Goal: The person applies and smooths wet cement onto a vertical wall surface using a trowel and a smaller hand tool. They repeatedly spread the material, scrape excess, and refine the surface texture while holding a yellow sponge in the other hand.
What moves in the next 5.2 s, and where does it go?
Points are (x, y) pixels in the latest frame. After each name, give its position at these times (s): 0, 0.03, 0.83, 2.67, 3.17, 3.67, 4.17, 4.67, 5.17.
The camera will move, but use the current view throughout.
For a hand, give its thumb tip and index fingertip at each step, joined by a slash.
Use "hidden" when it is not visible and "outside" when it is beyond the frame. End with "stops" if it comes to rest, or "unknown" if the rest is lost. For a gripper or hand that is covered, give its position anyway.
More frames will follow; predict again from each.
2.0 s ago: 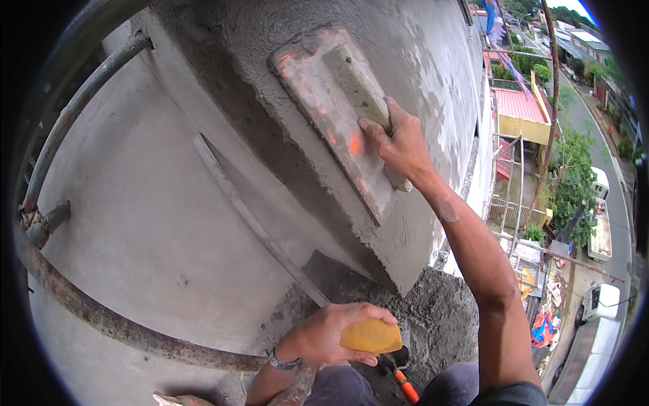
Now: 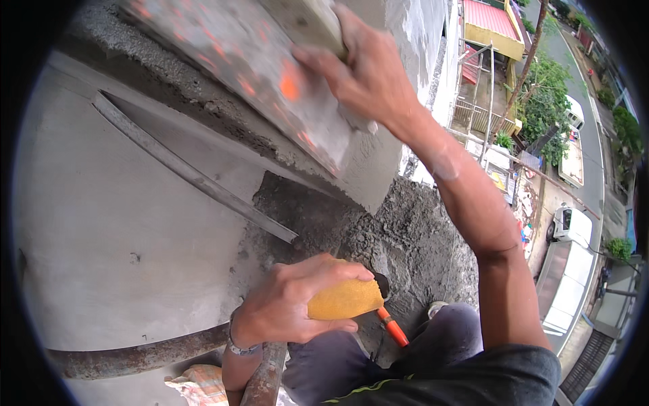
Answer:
large rectangular plastering float: (262, 69) (286, 85) (491, 157) hidden (521, 306) (506, 301) (495, 297) (500, 301) (501, 299)
yellow sponge: (345, 299) (345, 301) (399, 334) (424, 372) (405, 364) (398, 313) (387, 254) (398, 253) (364, 273)
left hand: (356, 327)/(364, 275) (355, 329)/(366, 274) (396, 360)/(424, 317) (433, 395)/(476, 365) (407, 383)/(439, 362) (389, 385)/(427, 368) (397, 258)/(417, 249) (391, 269)/(394, 256) (377, 281)/(380, 270)
right hand: (304, 38)/(319, 17) (330, 79)/(343, 57) (488, 163)/(491, 152) (583, 334)/(579, 329) (542, 307)/(550, 304) (519, 297)/(528, 289) (506, 304)/(517, 291) (507, 302)/(517, 291) (511, 296)/(517, 290)

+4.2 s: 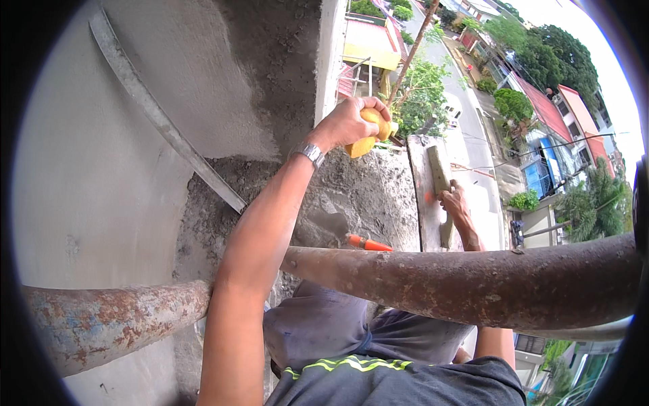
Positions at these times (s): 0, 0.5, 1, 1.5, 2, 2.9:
large rectangular plastering float: (432, 195) (435, 206) (434, 207) (423, 203) (408, 200) (185, 122)
yellow sponge: (367, 132) (349, 177) (348, 164) (344, 137) (232, 349) hidden
left hand: (376, 129)/(386, 120) (349, 192)/(345, 184) (335, 217)/(332, 210) (339, 166)/(325, 125) (238, 363)/(224, 340) (167, 196)/(196, 166)
right hand: (443, 192)/(445, 184) (441, 201)/(444, 194) (442, 199)/(443, 196) (426, 194)/(427, 190) (422, 196)/(421, 186) (208, 174)/(171, 135)

